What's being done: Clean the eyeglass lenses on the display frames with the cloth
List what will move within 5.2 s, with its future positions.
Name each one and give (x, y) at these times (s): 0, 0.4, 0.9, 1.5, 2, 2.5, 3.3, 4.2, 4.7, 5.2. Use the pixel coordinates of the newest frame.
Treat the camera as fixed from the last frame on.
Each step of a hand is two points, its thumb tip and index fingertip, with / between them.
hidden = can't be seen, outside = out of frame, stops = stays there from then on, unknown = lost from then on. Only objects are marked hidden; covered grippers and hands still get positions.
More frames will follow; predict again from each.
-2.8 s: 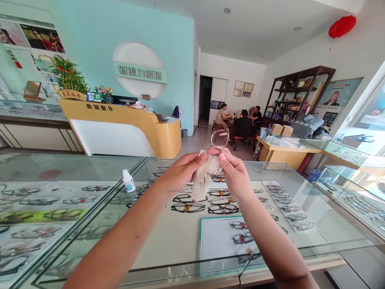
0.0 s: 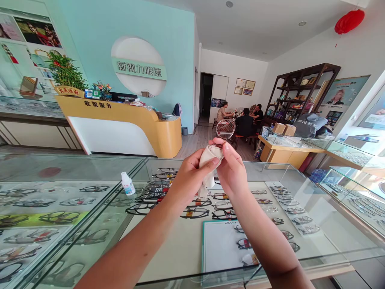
thin metal round eyeglasses: (221, 142) (218, 144) (213, 145) (218, 144) (219, 143) (215, 145) (220, 143) (212, 147) (218, 143) (215, 147)
beige cleaning cloth: (209, 163) (206, 162) (200, 165) (205, 169) (209, 164) (206, 168) (208, 169) (203, 166) (210, 165) (203, 175)
left hand: (220, 158)/(219, 151) (220, 158)/(216, 157) (211, 151)/(212, 151) (213, 151)/(218, 152) (224, 164)/(222, 151) (216, 153)/(215, 150) (214, 155)/(218, 152) (210, 151)/(212, 153) (221, 164)/(221, 152) (210, 147)/(209, 165)
right hand: (225, 143)/(215, 141) (221, 146)/(209, 144) (213, 152)/(199, 148) (222, 147)/(210, 144) (225, 145)/(213, 142) (216, 149)/(204, 146) (225, 144)/(212, 142) (212, 149)/(201, 147) (222, 145)/(210, 142) (215, 148)/(203, 147)

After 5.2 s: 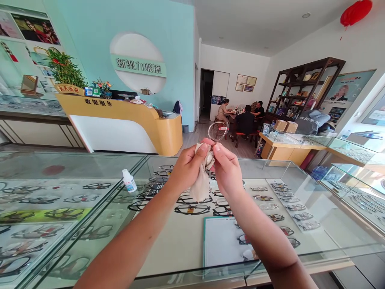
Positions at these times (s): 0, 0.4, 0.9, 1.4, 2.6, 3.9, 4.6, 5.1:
thin metal round eyeglasses: (215, 144) (225, 137) (212, 141) (240, 130) (229, 144) (206, 134) stops
beige cleaning cloth: (203, 172) (207, 161) (206, 166) (216, 172) (232, 235) stops
left hand: (210, 144)/(209, 162) (223, 157)/(217, 159) (215, 148)/(213, 159) (224, 161)/(214, 176) (207, 163)/(199, 157) (196, 145)/(176, 123) (203, 152)/(179, 128) (201, 145)/(180, 121)
right hand: (215, 144)/(203, 144) (228, 138)/(219, 135) (213, 146)/(204, 145) (247, 131)/(236, 131) (234, 144)/(227, 157) (222, 151)/(238, 133) stops

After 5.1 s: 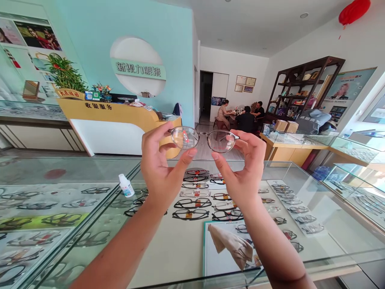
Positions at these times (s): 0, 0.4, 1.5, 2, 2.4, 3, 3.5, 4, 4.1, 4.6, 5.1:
left hand: (196, 150)/(174, 125) (197, 150)/(175, 128) (203, 155)/(179, 134) (204, 154)/(179, 132) (199, 150)/(178, 128) (197, 148)/(179, 126) (195, 148)/(179, 128) (199, 152)/(174, 131) (199, 152)/(174, 130) (198, 151)/(178, 132) (194, 146)/(174, 123)
right hand: (215, 155)/(237, 136) (216, 154)/(236, 133) (217, 152)/(228, 135) (217, 152)/(230, 137) (217, 152)/(233, 136) (222, 153)/(233, 137) (226, 155)/(230, 136) (218, 154)/(224, 134) (217, 154)/(223, 134) (216, 154)/(222, 135) (225, 153)/(227, 135)

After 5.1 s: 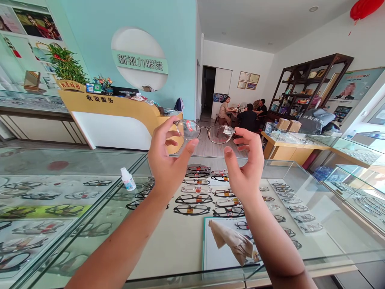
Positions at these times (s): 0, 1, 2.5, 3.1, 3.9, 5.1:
thin metal round eyeglasses: (205, 131) (200, 133) (206, 136) (208, 139) (210, 146) (214, 142)
left hand: (198, 141)/(178, 117) (197, 140)/(177, 122) (201, 143)/(186, 119) (205, 145)/(191, 122) (206, 151)/(203, 126) (205, 149)/(199, 137)
right hand: (230, 150)/(233, 132) (236, 146)/(233, 137) (233, 149)/(236, 142) (235, 148)/(233, 142) (220, 149)/(214, 149) (220, 146)/(218, 148)

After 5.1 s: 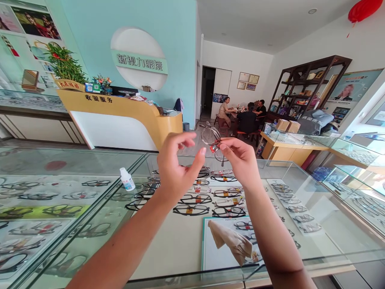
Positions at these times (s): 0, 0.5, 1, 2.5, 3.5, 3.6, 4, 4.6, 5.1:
thin metal round eyeglasses: (214, 142) (207, 140) (212, 145) (223, 171) stops
black-framed eyeglasses: (223, 176) (223, 176) (223, 176) (223, 176) (223, 178) (223, 177) (225, 170) (204, 183) (210, 189)
left hand: (205, 149)/(199, 137) (209, 147)/(208, 147) (211, 148)/(210, 150) (226, 184)/(223, 184) (222, 177)/(221, 176) (222, 178)/(221, 177) (228, 169)/(223, 171) (205, 182)/(201, 184) (210, 190)/(206, 192)
right hand: (220, 146)/(218, 149) (210, 155)/(202, 148) (214, 152)/(218, 150) (253, 173)/(254, 174) (252, 172)/(252, 174) (253, 173)/(253, 174) (253, 172)/(254, 172) (232, 198)/(233, 196) (229, 205)/(231, 204)

